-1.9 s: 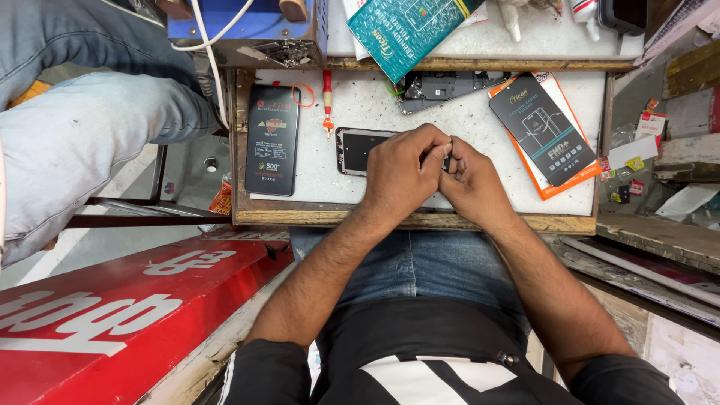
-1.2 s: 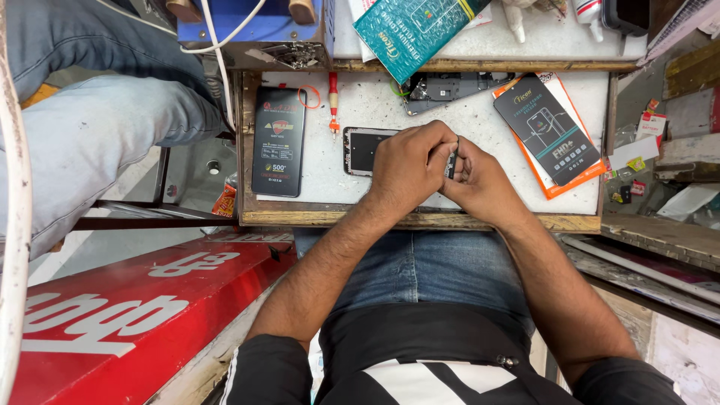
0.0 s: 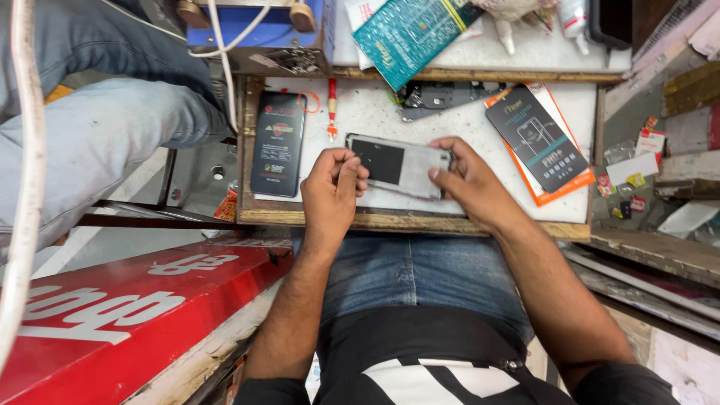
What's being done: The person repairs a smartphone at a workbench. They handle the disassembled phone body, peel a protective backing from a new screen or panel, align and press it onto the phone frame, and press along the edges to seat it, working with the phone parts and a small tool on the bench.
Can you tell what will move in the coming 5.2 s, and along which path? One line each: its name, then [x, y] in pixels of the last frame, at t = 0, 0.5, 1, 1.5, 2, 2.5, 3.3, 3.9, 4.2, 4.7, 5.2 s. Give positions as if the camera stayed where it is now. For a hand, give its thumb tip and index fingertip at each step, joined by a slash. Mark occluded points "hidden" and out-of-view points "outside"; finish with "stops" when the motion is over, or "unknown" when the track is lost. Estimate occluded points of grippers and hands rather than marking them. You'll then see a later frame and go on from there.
disassembled phone frame: [397, 166] [400, 190] stops
left hand: [358, 159]/[362, 156] [363, 153]/[361, 144] [368, 152]/[365, 144] [364, 153]/[362, 146] [365, 153]/[363, 146] [394, 175]/[392, 171] [435, 208]/[431, 202] [372, 169]/[372, 160] [366, 160]/[368, 149] [372, 159]/[371, 150] [367, 147]/[366, 142]
right hand: [430, 172]/[426, 150] [418, 224]/[423, 190] [418, 227]/[422, 199] [418, 227]/[423, 197] [418, 228]/[422, 199] [417, 228]/[419, 202] [419, 231]/[425, 194] stops

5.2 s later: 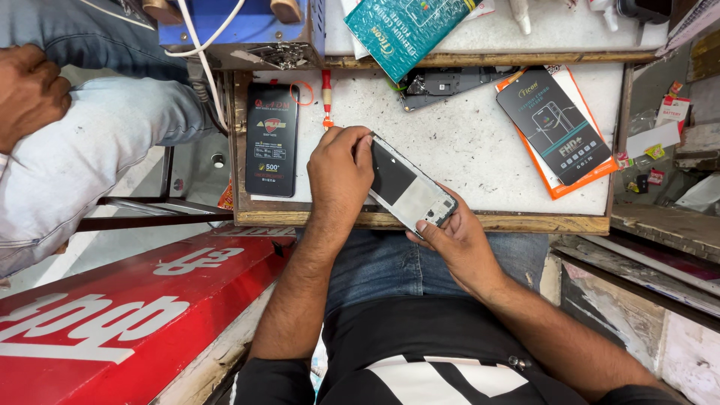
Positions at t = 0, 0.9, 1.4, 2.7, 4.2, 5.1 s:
disassembled phone frame: [402, 183] [402, 182] [404, 179] [407, 168] [412, 140] [411, 132]
left hand: [368, 138]/[367, 133] [380, 139]/[380, 135] [403, 163]/[404, 159] [453, 201]/[453, 194] [389, 144]/[387, 141] [445, 105]/[444, 97]
right hand: [422, 224]/[428, 187] [421, 226]/[430, 189] [422, 223]/[430, 187] [432, 222]/[436, 180] [425, 150]/[421, 120] [414, 147]/[425, 103]

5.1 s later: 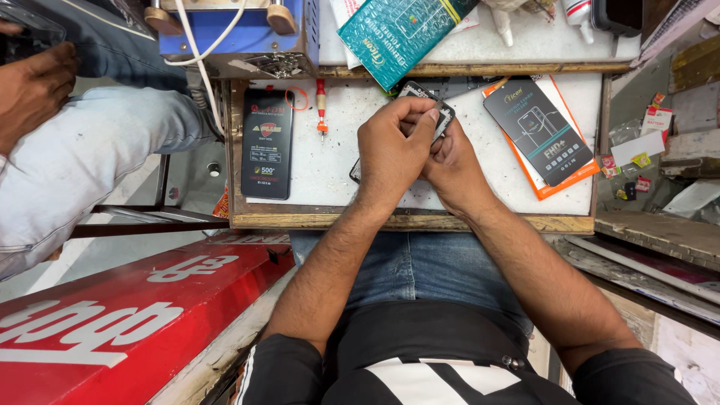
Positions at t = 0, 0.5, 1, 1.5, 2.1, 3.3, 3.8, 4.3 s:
left hand: [435, 114]/[434, 105] [432, 112]/[432, 103] [440, 117]/[439, 110] [442, 120]/[442, 113] [447, 123]/[446, 116] [443, 115]/[437, 106] [438, 131]/[442, 116] [396, 113]/[395, 105]

